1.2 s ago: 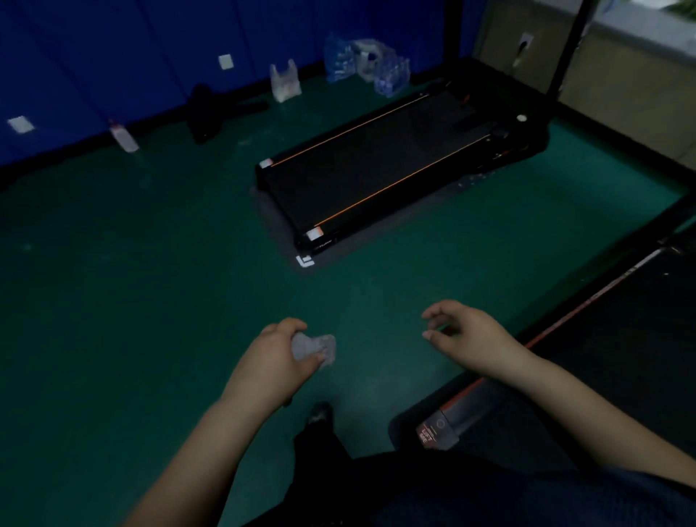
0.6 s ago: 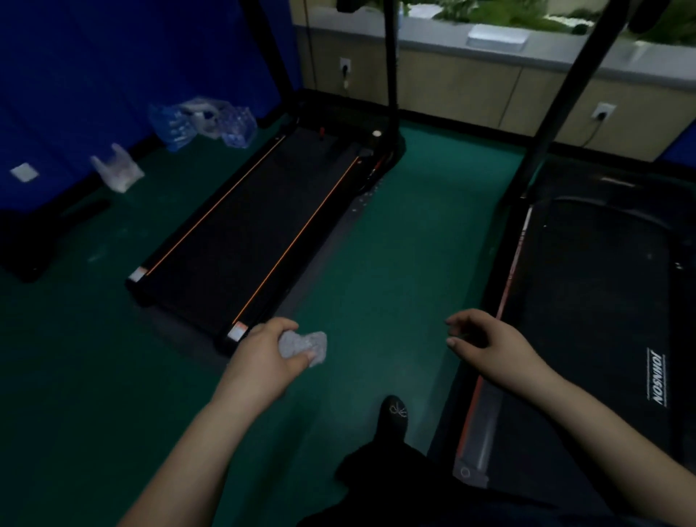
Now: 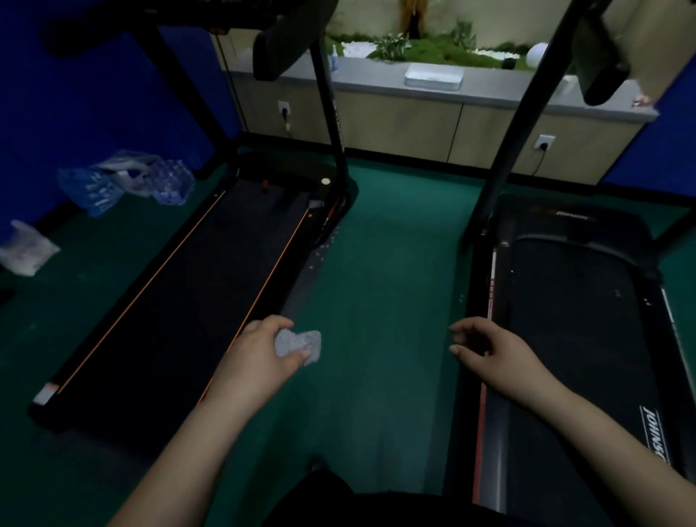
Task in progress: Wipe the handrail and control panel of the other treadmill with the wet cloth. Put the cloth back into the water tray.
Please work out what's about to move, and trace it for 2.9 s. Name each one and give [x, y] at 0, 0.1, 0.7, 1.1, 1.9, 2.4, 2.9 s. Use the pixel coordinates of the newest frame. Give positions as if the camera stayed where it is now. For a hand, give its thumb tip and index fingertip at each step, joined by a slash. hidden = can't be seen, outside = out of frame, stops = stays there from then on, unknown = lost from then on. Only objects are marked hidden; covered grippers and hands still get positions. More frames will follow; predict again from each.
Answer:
small gray cloth: [298, 344] [300, 326] [337, 184] [376, 148] [394, 81] [408, 65] [418, 39]
left hand: [305, 347]/[291, 318] [305, 326]/[294, 302] [340, 183]/[337, 171] [379, 146]/[375, 139] [397, 79]/[392, 77] [411, 64]/[406, 63] [420, 38]/[416, 37]
right hand: [451, 352]/[450, 333] [441, 330]/[440, 314] [424, 198]/[427, 189] [452, 156]/[454, 147] [444, 75]/[445, 64] [453, 61]/[455, 52] [460, 36]/[460, 31]

